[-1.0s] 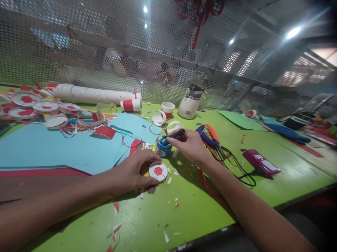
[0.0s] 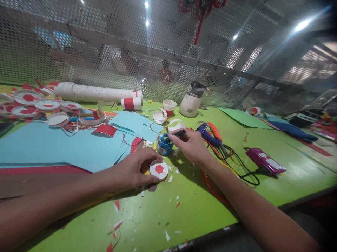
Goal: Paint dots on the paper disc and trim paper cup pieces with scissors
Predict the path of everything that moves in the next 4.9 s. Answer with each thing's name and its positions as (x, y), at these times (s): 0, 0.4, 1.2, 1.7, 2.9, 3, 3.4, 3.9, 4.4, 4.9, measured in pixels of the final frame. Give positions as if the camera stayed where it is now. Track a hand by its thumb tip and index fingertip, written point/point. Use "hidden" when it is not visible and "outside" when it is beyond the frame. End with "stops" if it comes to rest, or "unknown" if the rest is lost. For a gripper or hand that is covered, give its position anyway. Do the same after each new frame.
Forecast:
black marker with blue paint-covered tip: (175, 136) (183, 132) (176, 150) stops
left hand: (163, 180)/(162, 166) (163, 180)/(162, 167) (162, 178)/(161, 155) (161, 180)/(163, 154) stops
right hand: (170, 135)/(168, 136) (182, 126)/(182, 133) (169, 147)/(173, 151) (166, 150)/(169, 153) (166, 149)/(170, 155) (166, 149)/(170, 155) (170, 144)/(175, 154) (169, 146)/(174, 154) (168, 147)/(171, 154) (167, 148)/(170, 154)

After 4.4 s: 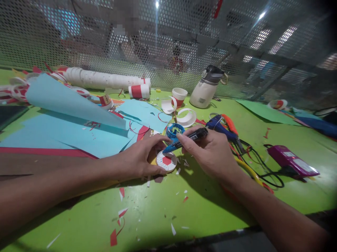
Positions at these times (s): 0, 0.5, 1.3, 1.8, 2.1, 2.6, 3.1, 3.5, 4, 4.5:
black marker with blue paint-covered tip: (185, 141) (184, 141) (184, 142) (192, 139) (187, 141) (185, 142) (185, 144) (185, 146) (198, 139) (190, 143)
right hand: (178, 137)/(181, 144) (177, 138)/(180, 144) (176, 138)/(183, 149) (185, 133)/(191, 146) (179, 136)/(186, 147) (177, 139)/(183, 147) (177, 141)/(182, 146) (177, 143)/(183, 150) (188, 133)/(194, 144) (182, 135)/(186, 149)

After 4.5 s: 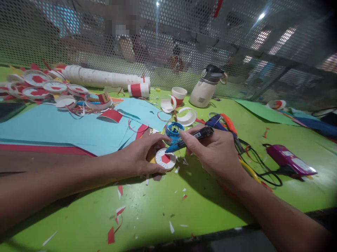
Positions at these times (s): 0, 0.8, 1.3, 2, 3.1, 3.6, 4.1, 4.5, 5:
black marker with blue paint-covered tip: (189, 141) (185, 141) (185, 141) (185, 141) (196, 133) (188, 139) (213, 114) (190, 122) (190, 120)
right hand: (181, 133)/(185, 147) (178, 135)/(181, 145) (178, 136)/(181, 145) (177, 135)/(181, 146) (187, 125)/(192, 147) (180, 132)/(185, 147) (210, 111)/(207, 111) (186, 119)/(185, 126) (187, 118)/(186, 124)

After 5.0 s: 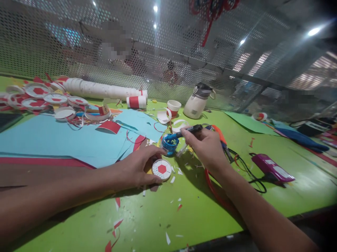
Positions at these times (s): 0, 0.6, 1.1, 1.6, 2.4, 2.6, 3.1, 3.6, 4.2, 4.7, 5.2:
black marker with blue paint-covered tip: (184, 133) (205, 135) (184, 148) (178, 152) (178, 152) (178, 152) (176, 152) (186, 148) (176, 153) stops
right hand: (181, 131)/(181, 137) (205, 125)/(202, 140) (175, 147)/(180, 160) (172, 149)/(176, 159) (172, 149)/(176, 162) (172, 149)/(176, 159) (169, 151)/(175, 163) (179, 143)/(183, 156) (170, 150)/(172, 157) (170, 151)/(172, 158) (169, 151)/(174, 162)

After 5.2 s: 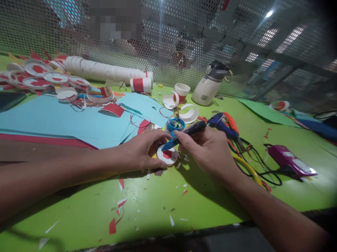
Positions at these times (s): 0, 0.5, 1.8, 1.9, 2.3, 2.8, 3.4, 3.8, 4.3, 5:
black marker with blue paint-covered tip: (183, 137) (185, 135) (186, 137) (186, 137) (185, 137) (195, 131) (188, 135) (187, 136) (187, 138) (203, 128)
left hand: (175, 165)/(176, 147) (173, 164)/(173, 143) (172, 164)/(173, 143) (172, 165)/(173, 143) (173, 165)/(174, 144) (174, 165)/(174, 145) (173, 165)/(174, 145) (175, 163)/(176, 145) (174, 165)/(175, 146) (173, 165)/(173, 138)
right hand: (177, 134)/(181, 147) (181, 129)/(186, 143) (179, 134)/(183, 144) (179, 135)/(181, 145) (178, 133)/(183, 146) (187, 126)/(190, 141) (181, 131)/(186, 143) (179, 134)/(184, 146) (178, 136)/(184, 146) (197, 124)/(194, 127)

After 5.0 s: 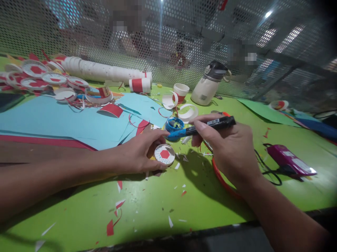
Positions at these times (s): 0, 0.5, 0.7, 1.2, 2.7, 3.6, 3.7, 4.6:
black marker with blue paint-covered tip: (201, 128) (208, 125) (217, 119) (195, 115) (190, 133) (182, 136) (182, 136) (181, 138)
right hand: (195, 124)/(192, 127) (203, 116)/(201, 124) (214, 109)/(208, 113) (193, 112)/(188, 117) (184, 130)/(186, 139) (176, 135)/(176, 140) (175, 134)/(176, 142) (174, 138)/(174, 143)

